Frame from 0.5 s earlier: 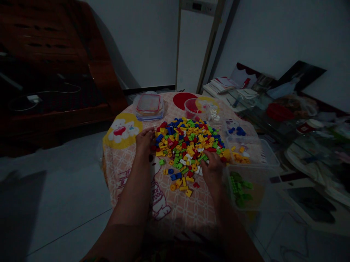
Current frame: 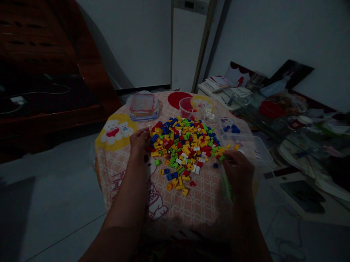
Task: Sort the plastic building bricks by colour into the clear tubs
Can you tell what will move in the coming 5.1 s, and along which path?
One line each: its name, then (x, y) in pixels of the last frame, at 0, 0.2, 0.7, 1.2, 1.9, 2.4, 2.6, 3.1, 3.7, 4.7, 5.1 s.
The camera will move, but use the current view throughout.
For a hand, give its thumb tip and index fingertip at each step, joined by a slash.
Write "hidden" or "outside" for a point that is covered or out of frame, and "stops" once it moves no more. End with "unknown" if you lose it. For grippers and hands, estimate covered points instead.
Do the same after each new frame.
green brick: (221, 158) (235, 169) hidden hidden hidden hidden hidden hidden hidden hidden hidden
green brick: hidden hidden hidden hidden hidden hidden hidden (189, 163) (223, 165) hidden hidden
right hand: (226, 159)/(222, 155) (237, 169)/(232, 164) (201, 166)/(196, 167) (187, 164)/(189, 161) (198, 160)/(196, 162) (239, 169)/(237, 167) (210, 168)/(205, 168) (190, 165)/(190, 165) (223, 169)/(224, 169) (194, 173)/(190, 171) (191, 170)/(189, 166)

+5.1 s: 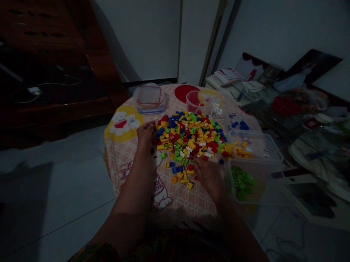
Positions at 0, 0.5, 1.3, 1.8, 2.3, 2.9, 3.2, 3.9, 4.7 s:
right hand: (196, 164)/(194, 161) (245, 171)/(244, 171) (186, 166)/(186, 162) (194, 161)/(192, 162) (241, 167)/(241, 169) (186, 168)/(186, 168) (188, 164)/(188, 165) (245, 171)/(244, 169) (174, 164)/(173, 162)

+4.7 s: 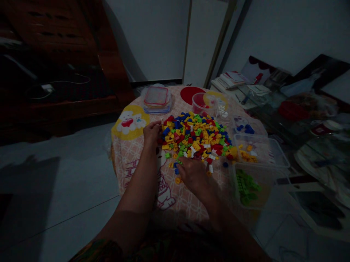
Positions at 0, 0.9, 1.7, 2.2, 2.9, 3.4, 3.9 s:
green brick: (168, 155) (203, 166) hidden hidden hidden hidden hidden
green brick: hidden hidden (181, 161) (181, 160) (205, 166) hidden hidden
right hand: (179, 164)/(178, 163) (203, 169)/(203, 164) (207, 169)/(204, 166) (181, 164)/(182, 160) (205, 169)/(207, 168) (241, 169)/(243, 168) (187, 158)/(186, 158)

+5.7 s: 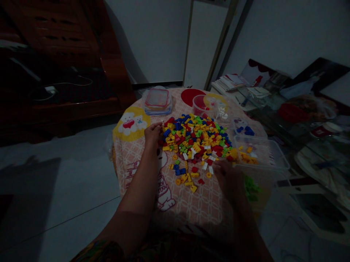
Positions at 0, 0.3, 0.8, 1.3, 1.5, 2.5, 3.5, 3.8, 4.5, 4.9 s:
green brick: hidden hidden hidden hidden hidden hidden hidden hidden (178, 156) (191, 159)
right hand: (215, 166)/(213, 164) (190, 156)/(189, 155) (189, 153)/(188, 153) (234, 170)/(231, 168) (245, 173)/(243, 173) (182, 151)/(181, 153) (247, 171)/(245, 171) (212, 167)/(208, 167) (176, 163)/(176, 162) (191, 162)/(191, 162)

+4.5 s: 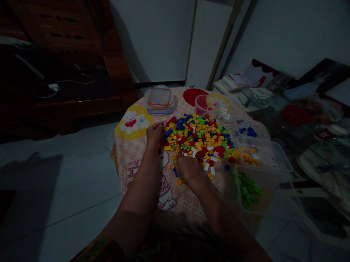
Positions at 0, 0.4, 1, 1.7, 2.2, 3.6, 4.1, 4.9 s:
green brick: (179, 156) (193, 159) hidden hidden hidden hidden hidden hidden
blue brick: hidden hidden hidden hidden (173, 164) (173, 164) (173, 164) (209, 145)
right hand: (178, 163)/(178, 162) (193, 163)/(193, 162) (242, 175)/(242, 173) (190, 164)/(185, 155) (203, 170)/(200, 165) (189, 165)/(184, 160) (177, 160)/(176, 161) (208, 141)/(210, 144)

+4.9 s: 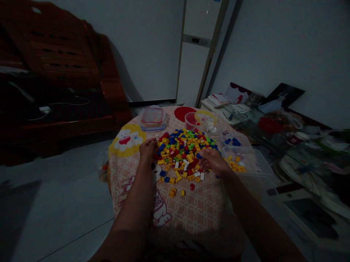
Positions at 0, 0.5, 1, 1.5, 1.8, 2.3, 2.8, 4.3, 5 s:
blue brick: (199, 156) (233, 139) hidden hidden hidden hidden hidden hidden hidden
blue brick: (167, 179) (167, 179) (167, 177) (179, 172) (212, 152) hidden hidden hidden hidden
right hand: (198, 152)/(200, 155) (231, 137)/(232, 136) (166, 180)/(167, 178) (178, 175)/(177, 177) (210, 156)/(210, 157) (216, 140)/(213, 139) (163, 175)/(164, 173) (196, 195)/(191, 193) (226, 202)/(223, 195)

